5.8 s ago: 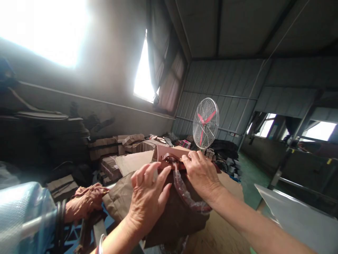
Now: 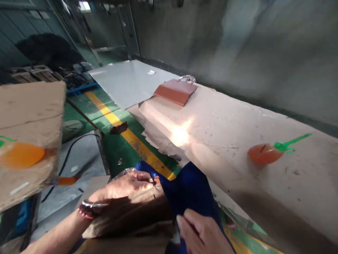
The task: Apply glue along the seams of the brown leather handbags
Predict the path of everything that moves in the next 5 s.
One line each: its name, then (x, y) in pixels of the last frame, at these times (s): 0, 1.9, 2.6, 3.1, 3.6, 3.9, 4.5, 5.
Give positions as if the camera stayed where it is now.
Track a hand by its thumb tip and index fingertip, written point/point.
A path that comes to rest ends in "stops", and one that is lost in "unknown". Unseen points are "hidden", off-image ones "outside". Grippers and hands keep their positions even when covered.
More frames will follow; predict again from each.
brown leather handbag: (135, 215) hidden (146, 213) (138, 222) (123, 245) (120, 251) outside outside
amber glue bottle with green nozzle: (266, 154) (266, 154) (224, 173) (185, 191) (188, 210) (193, 198) (190, 179) (186, 175)

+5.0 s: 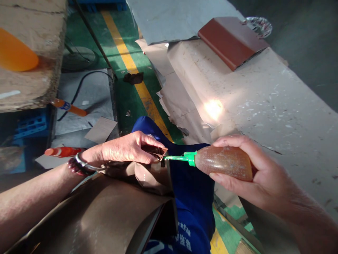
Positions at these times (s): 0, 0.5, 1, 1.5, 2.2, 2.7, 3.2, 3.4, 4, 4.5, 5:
brown leather handbag: (114, 208) (117, 205) (123, 198) (129, 196) (128, 197) (117, 205) (116, 203) (115, 202) (110, 207) (101, 217) (90, 224)
amber glue bottle with green nozzle: (222, 163) (219, 152) (212, 149) (205, 149) (227, 152) (219, 170) (209, 160) (207, 159) (221, 164) (228, 175) (226, 180)
left hand: (156, 163)/(168, 152) (157, 163)/(168, 153) (161, 158)/(169, 152) (167, 157)/(164, 153) (166, 160)/(164, 157) (161, 161)/(164, 155) (159, 160)/(164, 151) (159, 160)/(164, 152) (162, 165)/(167, 161) (158, 170)/(166, 167) (159, 171)/(165, 172)
right hand: (211, 170)/(215, 148) (214, 165)/(217, 143) (210, 153)/(214, 139) (202, 135)/(210, 149) (235, 136)/(224, 145) (219, 159)/(215, 156) (207, 160)/(208, 151) (206, 166)/(207, 150) (219, 170)/(217, 148) (229, 190)/(229, 159) (221, 196)/(221, 167)

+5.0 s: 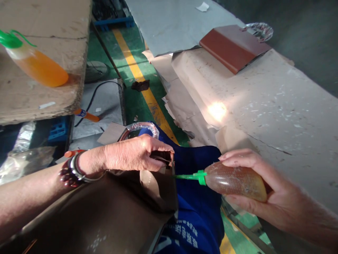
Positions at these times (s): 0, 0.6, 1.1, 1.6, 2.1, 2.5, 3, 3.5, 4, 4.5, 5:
brown leather handbag: (111, 208) (113, 204) (111, 196) (109, 189) (112, 185) (120, 180) (128, 177) (141, 174) (138, 180) (126, 181) (124, 172)
amber glue bottle with green nozzle: (233, 182) (227, 180) (228, 185) (207, 167) (198, 163) (201, 159) (199, 163) (196, 165) (196, 168) (201, 174) (200, 165)
right hand: (224, 191)/(223, 164) (220, 194)/(218, 169) (221, 194)/(220, 168) (202, 171)/(206, 157) (193, 169)/(196, 155) (195, 166)/(202, 150) (193, 169)/(197, 157) (191, 171)/(194, 160) (190, 173)/(194, 163) (197, 180)/(199, 166) (195, 170)/(200, 159)

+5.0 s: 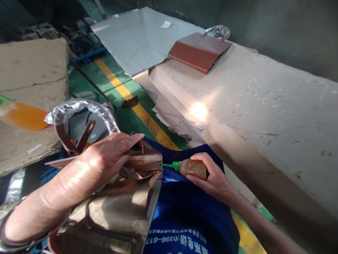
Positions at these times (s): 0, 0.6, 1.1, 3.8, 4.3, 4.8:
brown leather handbag: (108, 198) (109, 195) (110, 193) (117, 183) stops
amber glue bottle with green nozzle: (192, 169) (186, 163) (186, 169) (184, 164) (185, 172) (183, 181)
left hand: (128, 152)/(142, 136) (128, 153)/(142, 139) (127, 155)/(143, 139) (105, 181)/(127, 161) unknown
right hand: (188, 174)/(191, 162) (183, 167)/(186, 157) (183, 172)/(185, 163) (182, 169)/(184, 159) (181, 176)/(184, 167) (180, 186)/(181, 174)

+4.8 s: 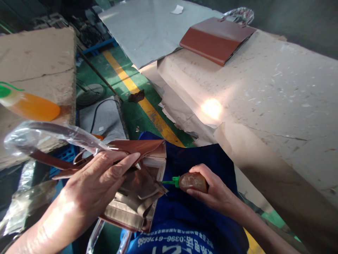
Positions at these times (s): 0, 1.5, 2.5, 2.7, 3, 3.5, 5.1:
brown leather handbag: (124, 187) (119, 190) (120, 190) (121, 190) (119, 191) (109, 196) hidden
amber glue bottle with green nozzle: (192, 183) (184, 206) (182, 190) (183, 181) (183, 168) (184, 168) (224, 175)
left hand: (115, 172)/(137, 152) (122, 163)/(132, 148) (119, 166)/(134, 149) (118, 164)/(135, 145) (117, 166)/(136, 146) (116, 160)/(135, 144) unknown
right hand: (188, 188)/(190, 175) (182, 222)/(179, 200) (177, 203)/(179, 185) (179, 190)/(182, 175) (182, 173)/(183, 163) (183, 174)/(186, 164) (244, 185)/(216, 156)

